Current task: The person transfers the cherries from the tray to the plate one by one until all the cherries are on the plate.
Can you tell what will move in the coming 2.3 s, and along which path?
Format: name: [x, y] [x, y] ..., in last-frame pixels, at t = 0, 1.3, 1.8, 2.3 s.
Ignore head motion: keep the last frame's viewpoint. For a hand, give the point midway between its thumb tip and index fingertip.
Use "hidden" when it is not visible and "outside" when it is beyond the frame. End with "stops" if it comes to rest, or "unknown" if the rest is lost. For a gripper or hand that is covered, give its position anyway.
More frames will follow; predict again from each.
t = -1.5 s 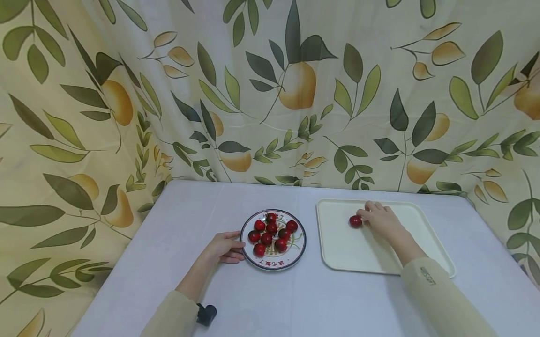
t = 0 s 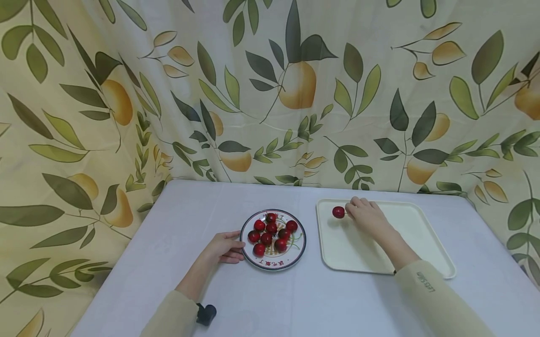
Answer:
red cherry with stem: [338, 213] [274, 243] [272, 252] [272, 252]
right hand: [358, 214] [293, 241] [291, 249] unknown

